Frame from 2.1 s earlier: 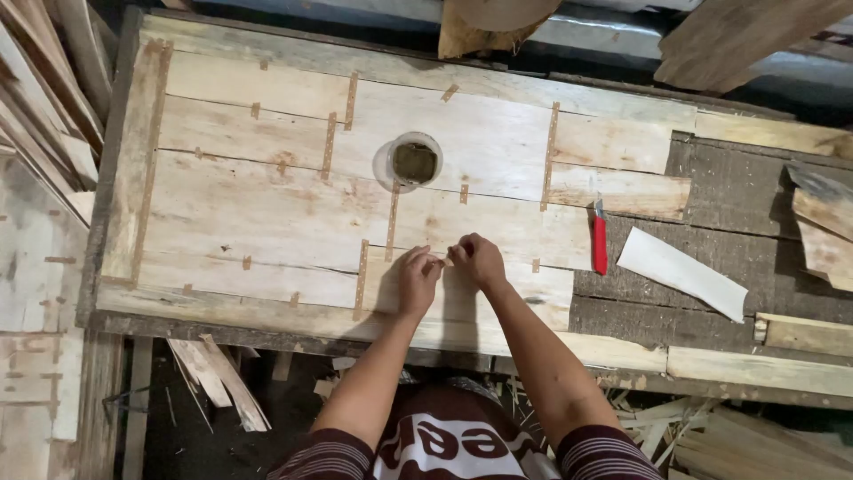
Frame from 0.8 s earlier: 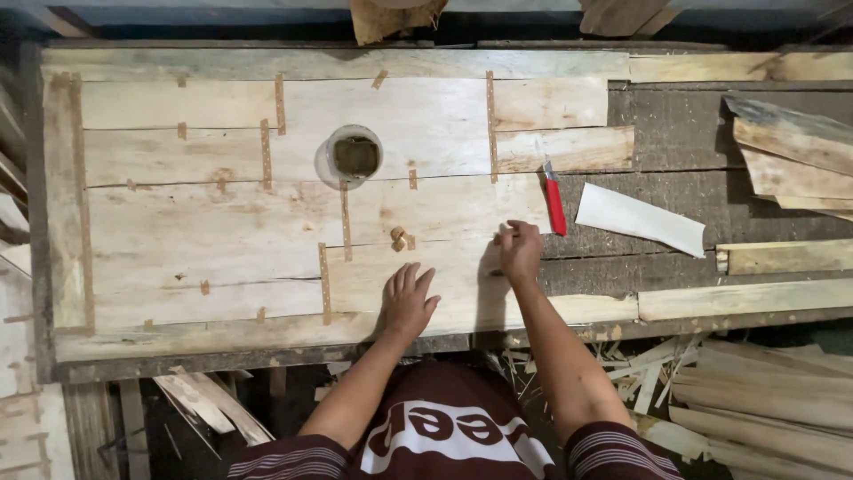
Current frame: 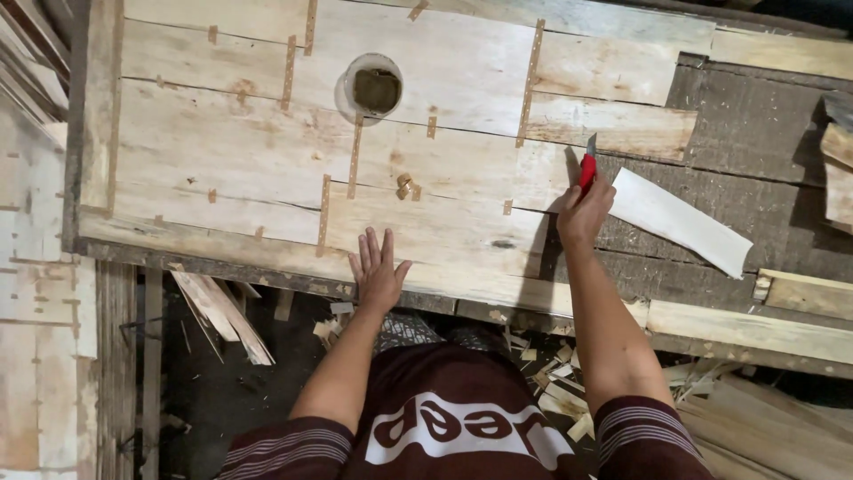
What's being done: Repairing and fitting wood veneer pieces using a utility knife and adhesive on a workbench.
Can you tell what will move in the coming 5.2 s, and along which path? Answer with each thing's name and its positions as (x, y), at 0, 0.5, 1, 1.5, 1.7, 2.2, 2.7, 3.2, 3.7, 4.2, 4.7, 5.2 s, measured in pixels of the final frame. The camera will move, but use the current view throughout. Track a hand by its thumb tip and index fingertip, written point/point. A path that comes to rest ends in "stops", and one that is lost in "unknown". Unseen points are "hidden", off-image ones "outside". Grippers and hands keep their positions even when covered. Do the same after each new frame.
red utility knife: (588, 169) (485, 217) (417, 253) (380, 257) (374, 256) (367, 250) (353, 248) stops
left hand: (410, 261)/(387, 230) (410, 261)/(387, 228) (384, 275)/(350, 234) (381, 277)/(340, 237) (381, 277)/(342, 237) (372, 270)/(332, 238) (366, 272)/(327, 233) (365, 269)/(337, 232) (366, 269)/(338, 233) (367, 268)/(337, 232) (367, 268)/(336, 232) (360, 268)/(340, 232)
right hand: (576, 186)/(595, 169) (490, 227)/(487, 215) (428, 259)/(427, 248) (394, 262)/(391, 248) (387, 261)/(386, 246) (380, 255)/(381, 242) (367, 253)/(365, 240) stops

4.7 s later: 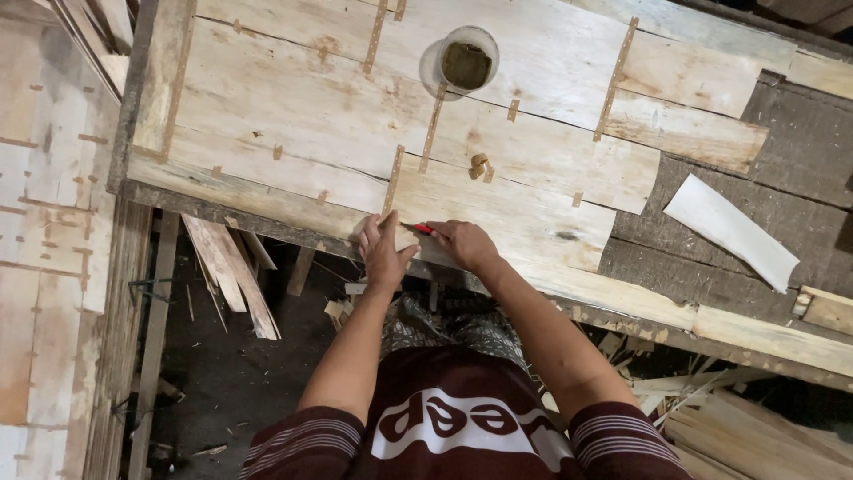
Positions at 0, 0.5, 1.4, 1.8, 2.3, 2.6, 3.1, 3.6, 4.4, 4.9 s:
red utility knife: (426, 228) (422, 227) (423, 227) (427, 227) (427, 227) (430, 227) (433, 230) (435, 230) (440, 231) (446, 238)
right hand: (432, 235)/(429, 222) (430, 233)/(427, 222) (432, 230)/(429, 223) (435, 230)/(431, 224) (434, 230)/(428, 225) (438, 229)/(430, 223) (439, 231)/(435, 228) (440, 232)/(436, 227) (448, 232)/(440, 230) (452, 241)/(446, 234)

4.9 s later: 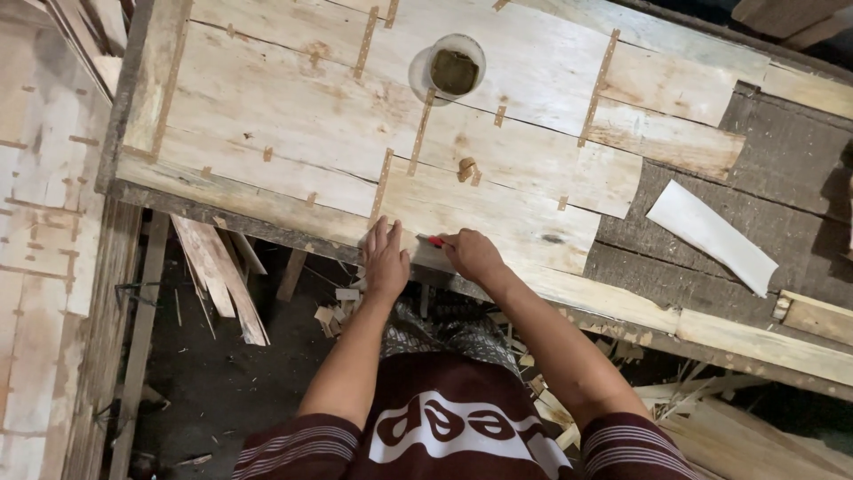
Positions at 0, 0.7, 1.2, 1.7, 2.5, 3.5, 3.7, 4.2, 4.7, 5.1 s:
red utility knife: (439, 241) (438, 244) (445, 244) (459, 233) (442, 240) stops
left hand: (406, 251)/(396, 220) (416, 251)/(408, 222) (415, 253)/(408, 222) (416, 253)/(412, 233) (417, 253)/(413, 235) (417, 252)/(412, 233) (417, 253)/(412, 233) (416, 252)/(411, 232) (419, 245)/(432, 217) (419, 244)/(430, 220)
right hand: (444, 244)/(439, 238) (448, 250)/(443, 240) (455, 250)/(451, 242) (471, 243)/(465, 228) (453, 248)/(448, 234) (454, 247)/(449, 237) stops

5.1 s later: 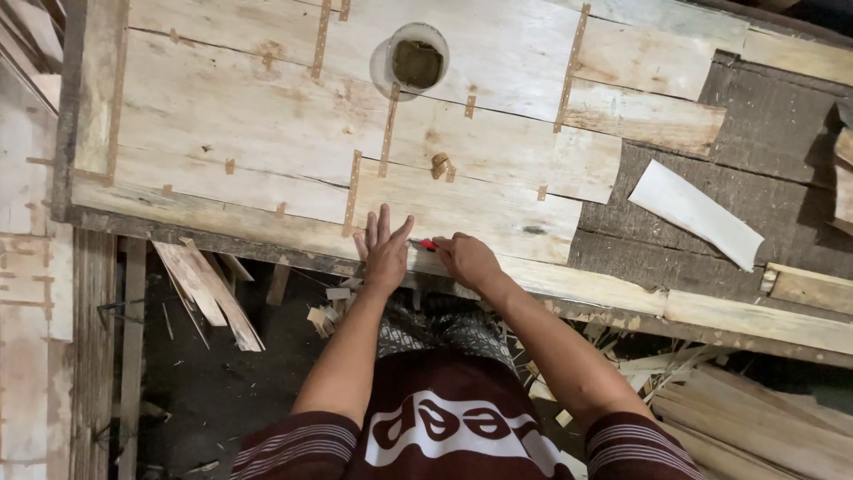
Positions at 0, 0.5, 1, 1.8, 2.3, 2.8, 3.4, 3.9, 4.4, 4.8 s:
red utility knife: (429, 244) (435, 245) (445, 247) (457, 250) (475, 252) (460, 247) (453, 244) (452, 247) (455, 249) (461, 252)
left hand: (404, 244)/(413, 219) (404, 244)/(413, 220) (405, 243)/(412, 219) (404, 244)/(412, 220) (401, 244)/(411, 218) (416, 241)/(408, 216) (415, 247)/(401, 205) stops
right hand: (439, 248)/(436, 239) (444, 248)/(442, 240) (453, 248)/(451, 243) (464, 252)/(462, 246) (482, 253)/(479, 249) (467, 252)/(465, 243) (463, 250)/(460, 239) (461, 251)/(454, 243) (461, 254)/(456, 245) (468, 255)/(463, 248)

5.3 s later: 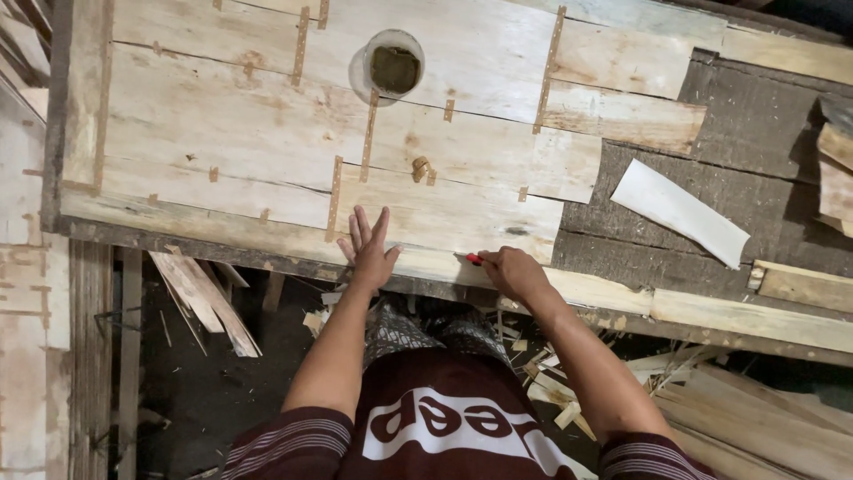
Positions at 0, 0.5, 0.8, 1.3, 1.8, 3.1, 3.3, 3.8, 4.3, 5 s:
red utility knife: (475, 259) (513, 240) (496, 246) (495, 249) (506, 247) (550, 228) stops
strip of brown paper tape: (420, 168) (420, 168) (420, 168) (420, 168) (420, 168) (432, 173) (431, 177) (430, 178) (434, 202) (457, 229)
left hand: (399, 249)/(386, 209) (417, 245)/(384, 208) (416, 247)/(380, 205) (421, 250)/(404, 206) (439, 255)/(439, 209) (402, 216)/(385, 186) (400, 207)/(389, 182) (397, 199)/(392, 179) (424, 205)/(425, 197) (452, 238)/(454, 242)
right hand: (483, 261)/(481, 254) (505, 246)/(511, 249) (480, 263)/(500, 253) (482, 270)/(504, 251) (490, 259)/(509, 250) (435, 183)/(426, 162) (428, 176)/(431, 170) (421, 179)/(423, 171) (431, 196)/(433, 191) (472, 213)/(478, 199)

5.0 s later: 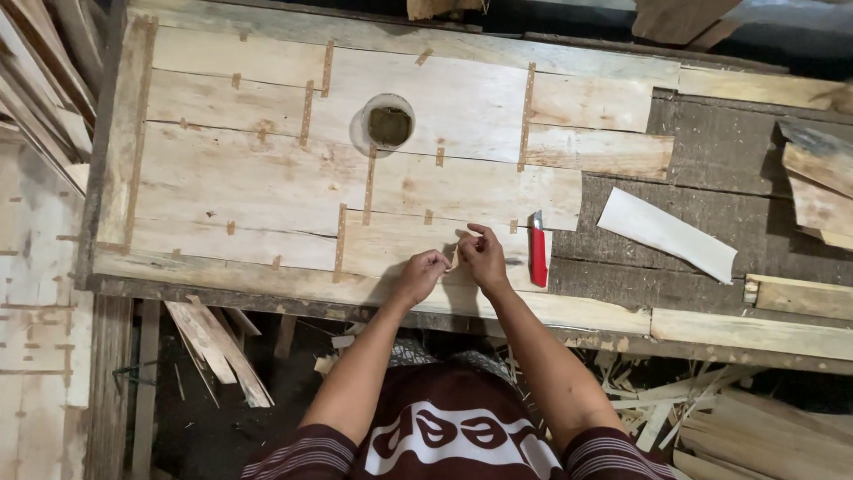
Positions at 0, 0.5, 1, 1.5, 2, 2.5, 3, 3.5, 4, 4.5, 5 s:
strip of brown paper tape: (452, 257) (460, 262) (447, 238) (410, 155) (406, 142) (411, 148) (409, 154) (407, 161) (421, 161) (440, 231) (445, 283)
left hand: (447, 264)/(449, 269) (458, 270)/(455, 269) (439, 256)/(439, 254) (401, 169)/(404, 181) (400, 150)/(404, 156) (402, 145)/(406, 160) (402, 149)/(407, 155) (398, 166)/(401, 175) (410, 174)/(411, 183) (427, 247)/(426, 250) (440, 312)/(437, 315)
right hand: (463, 241)/(469, 227) (467, 253)/(467, 246) (457, 222)/(459, 219) (413, 138)/(428, 102) (406, 126)/(399, 92) (414, 145)/(435, 97) (408, 142)/(434, 96) (404, 137)/(438, 104) (419, 128)/(446, 107) (449, 201)/(454, 210) (457, 269)/(460, 271)

